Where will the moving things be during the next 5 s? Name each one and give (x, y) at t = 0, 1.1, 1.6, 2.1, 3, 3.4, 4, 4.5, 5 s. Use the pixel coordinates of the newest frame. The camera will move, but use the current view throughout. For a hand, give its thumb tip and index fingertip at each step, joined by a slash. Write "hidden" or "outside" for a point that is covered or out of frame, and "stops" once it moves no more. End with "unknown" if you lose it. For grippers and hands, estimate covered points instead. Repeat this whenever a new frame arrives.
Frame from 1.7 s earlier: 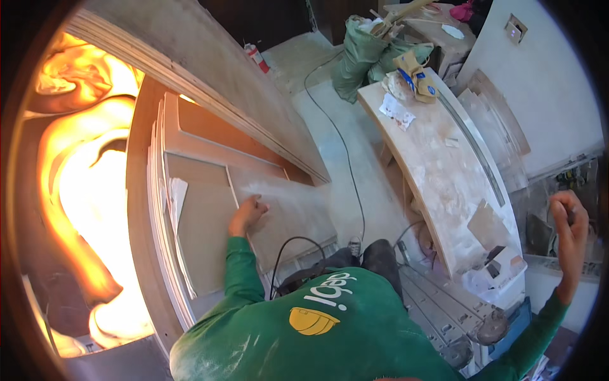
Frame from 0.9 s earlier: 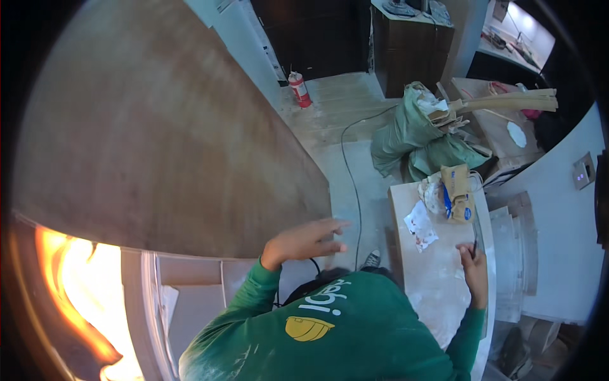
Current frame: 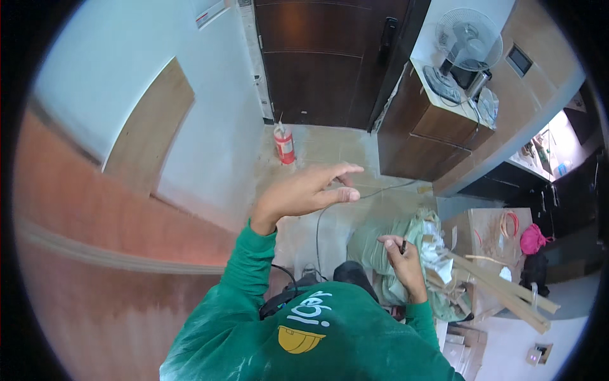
black pencil: (403, 247) (415, 37) (398, 31) (397, 28) (368, 51) (350, 56) (283, 249) outside outside
dark brown door with black lock: (319, 57) (312, 47) (310, 50) (316, 34) (268, 19) (282, 31) (320, 68) hidden hidden
left hand: (356, 197)/(358, 172) (391, 54)/(378, 60) (388, 57)/(386, 66) (386, 57)/(387, 66) (357, 86)/(355, 88) (348, 108)/(347, 108) (348, 146)/(345, 136) (371, 207)/(372, 200) (383, 323)/(379, 316)
right hand: (387, 241)/(380, 243) (410, 36)/(411, 41) (394, 29)/(396, 32) (397, 26)/(397, 28) (372, 52)/(378, 55) (355, 59)/(362, 63) (375, 293)/(370, 289) outside outside

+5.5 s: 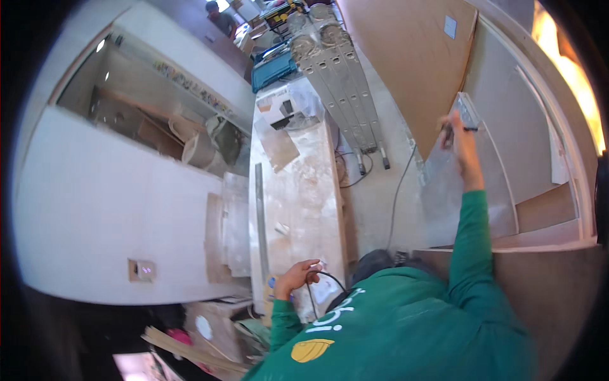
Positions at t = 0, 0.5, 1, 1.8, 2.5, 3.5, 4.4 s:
black pencil: (463, 129) (429, 43) outside (311, 2) (285, 17) (299, 8) outside
left hand: (317, 269)/(319, 263) (294, 203)/(283, 200) (296, 53)/(279, 48) (304, 37)/(288, 54) (290, 59)/(277, 78) (273, 8)/(257, 15) (337, 54)/(342, 60)
right hand: (457, 111)/(440, 124) (420, 30)/(409, 40) outside (292, 14)/(291, 21) (281, 21)/(280, 31) (294, 10)/(296, 16) outside

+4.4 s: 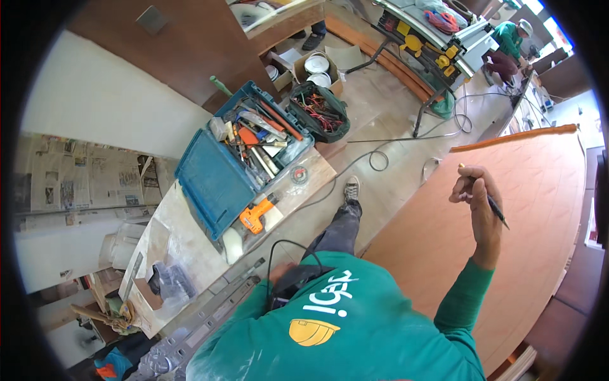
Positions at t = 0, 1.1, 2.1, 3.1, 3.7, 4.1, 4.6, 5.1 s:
black pencil: (492, 203) (493, 49) (452, 20) outside outside hidden hidden hidden
left hand: (295, 268)/(298, 266) (345, 95)/(335, 96) (300, 18)/(278, 14) (292, 28)/(274, 19) (309, 3)/(307, 4) outside outside outside
right hand: (479, 179)/(461, 174) (485, 37)/(472, 42) (439, 12)/(434, 19) outside outside (387, 6)/(390, 8) (393, 18)/(398, 22) (403, 25)/(405, 30)

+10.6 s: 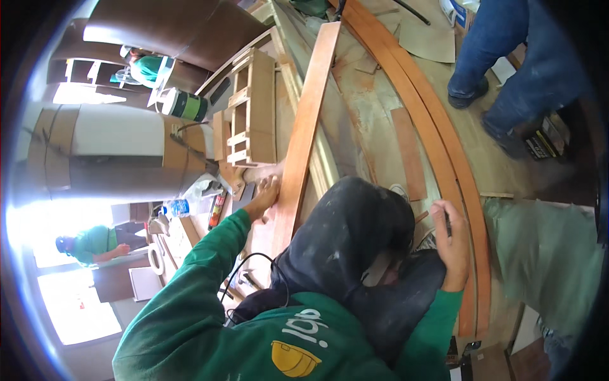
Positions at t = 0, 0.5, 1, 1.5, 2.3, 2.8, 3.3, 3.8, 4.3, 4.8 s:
black pencil: (447, 224) (442, 260) (425, 273) (429, 268) (416, 270) (378, 245) (389, 269) (405, 268) (406, 261) (401, 254)
long orange-brown wood strip: (301, 143) (308, 164) (298, 165) (241, 159) (264, 174) (280, 191) (218, 166) (232, 143) (245, 150) (250, 141)
left hand: (280, 177)/(274, 177) (302, 202)/(284, 181) (297, 216)/(273, 184) (248, 177)/(243, 140) (246, 214)/(248, 198) (265, 230)/(274, 198) (208, 206)/(192, 170) (227, 172)/(212, 149) (239, 175)/(222, 152) (242, 172)/(223, 148)
right hand: (436, 207)/(438, 205) (435, 243)/(442, 231) (424, 255)/(432, 246) (425, 250)/(432, 239) (402, 248)/(418, 226) (361, 234)/(369, 211) (373, 256)/(387, 237) (392, 254)/(404, 238) (392, 245)/(401, 230) (387, 239)/(396, 225)

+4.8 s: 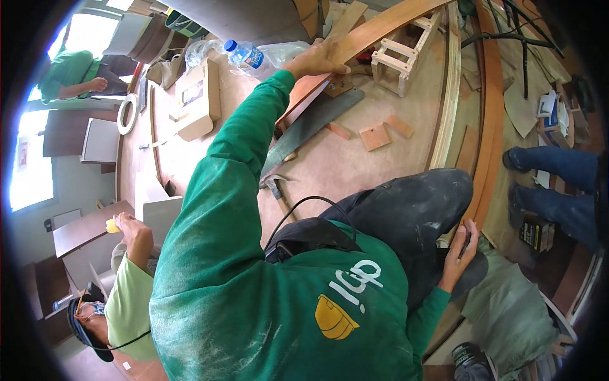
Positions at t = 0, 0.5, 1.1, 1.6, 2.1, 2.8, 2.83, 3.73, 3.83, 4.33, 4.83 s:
black pencil: (465, 244) (466, 241) (482, 244) (478, 243) (472, 249) (470, 250) (469, 251) (470, 251) (469, 249) (468, 259) (470, 256)
long orange-brown wood strip: (343, 48) (338, 54) (342, 51) (342, 51) (342, 51) (342, 51) (342, 51) (355, 52) (355, 51) (337, 36) (333, 62)
hand saw with wooden handle: (312, 124) (312, 124) (311, 129) (335, 142) (326, 149) stops
left hand: (348, 73)/(336, 35) (264, 115)/(248, 95) (303, 163)/(287, 135) (330, 183)/(313, 156) (317, 196)/(299, 172) (348, 86)/(343, 69) (357, 85)/(355, 69) (361, 71)/(346, 32) (363, 70)/(348, 30) (336, 76)/(313, 38) (332, 96)/(312, 63)
right hand: (465, 228)/(468, 221) (466, 226)/(469, 217) (482, 231)/(486, 223) (476, 230)/(480, 223) (473, 235)/(479, 228) (471, 236)/(478, 231) (471, 237)/(477, 232) (472, 239)/(479, 235) (471, 237)/(477, 233) (472, 244)/(478, 240) (472, 242)/(478, 238)

